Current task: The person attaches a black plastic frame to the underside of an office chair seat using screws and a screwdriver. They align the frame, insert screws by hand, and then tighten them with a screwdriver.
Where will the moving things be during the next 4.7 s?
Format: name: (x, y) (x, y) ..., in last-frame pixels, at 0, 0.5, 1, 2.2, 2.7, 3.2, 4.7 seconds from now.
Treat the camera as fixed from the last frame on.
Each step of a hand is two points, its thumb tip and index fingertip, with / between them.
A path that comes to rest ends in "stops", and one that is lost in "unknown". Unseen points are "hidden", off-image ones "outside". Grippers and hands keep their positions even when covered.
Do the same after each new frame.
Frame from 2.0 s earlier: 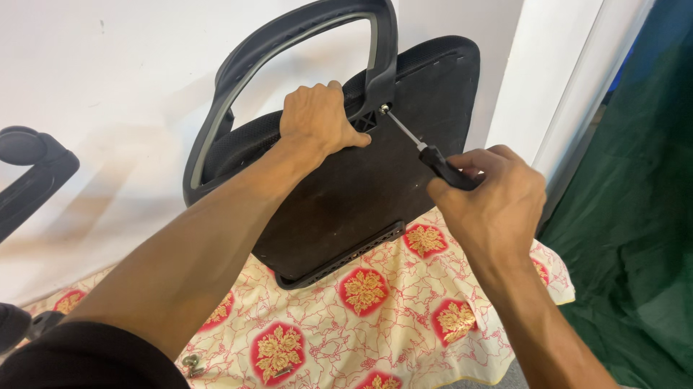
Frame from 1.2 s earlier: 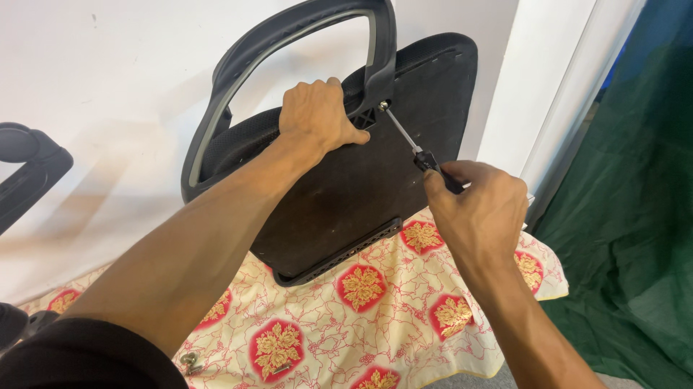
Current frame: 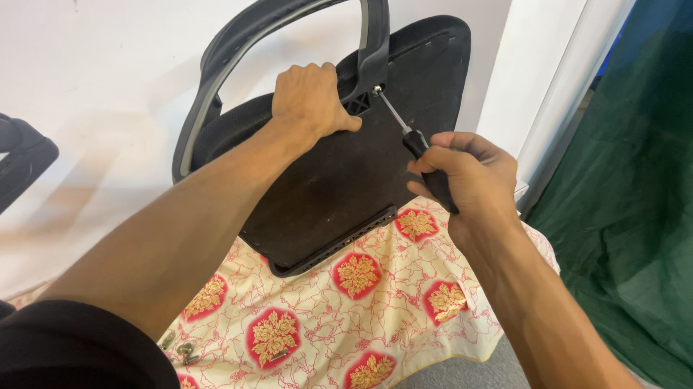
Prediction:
black-handled screwdriver: (417, 146) (417, 141) (423, 137) (417, 143) (410, 143) (423, 140) (427, 130)
right hand: (425, 158)/(432, 148) (436, 150)/(431, 144) (428, 153)/(440, 142) (423, 168)/(435, 151) (422, 138)/(415, 144) (428, 156)/(420, 140) (452, 126)/(445, 123)

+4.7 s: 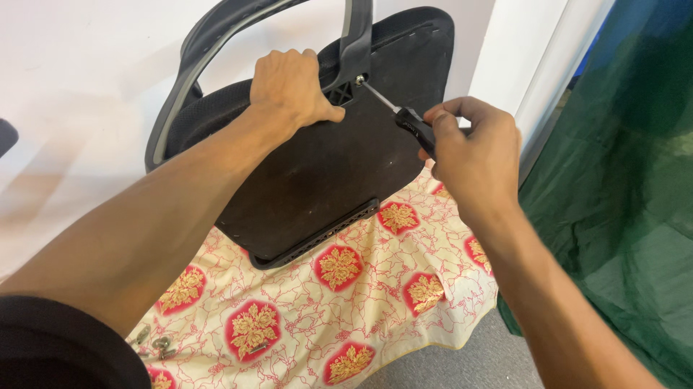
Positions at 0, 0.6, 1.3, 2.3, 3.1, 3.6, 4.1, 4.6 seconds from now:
black-handled screwdriver: (413, 123) (411, 130) (404, 131) (414, 131) (400, 116) (384, 37) (386, 31) (390, 27)
black office chair seat: (315, 152) (317, 153) (316, 151) (311, 148) (316, 148) (321, 147) (326, 144) (331, 141)
black plastic armrest frame: (258, 56) (260, 59) (258, 56) (256, 51) (257, 56) (253, 63) (265, 62) (272, 60)
right hand: (436, 119)/(431, 116) (420, 146)/(426, 122) (416, 141)/(414, 141) (428, 130)/(431, 134) (384, 136)/(396, 147) (336, 64)/(389, 11) (353, 58)/(386, 43) (358, 51)/(382, 26)

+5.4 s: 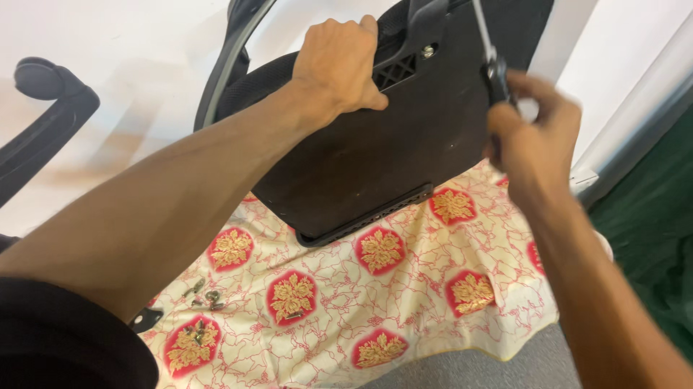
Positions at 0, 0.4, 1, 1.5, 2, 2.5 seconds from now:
black-handled screwdriver: (496, 80) (464, 154) (459, 142) (457, 139) (467, 120) (473, 122)
black office chair seat: (374, 128) (369, 128) (361, 132) stops
right hand: (494, 113)/(493, 80) (464, 190)/(468, 154) (464, 176)/(469, 142) (464, 172)/(474, 137) (491, 124)/(475, 123) (475, 160)/(500, 137)

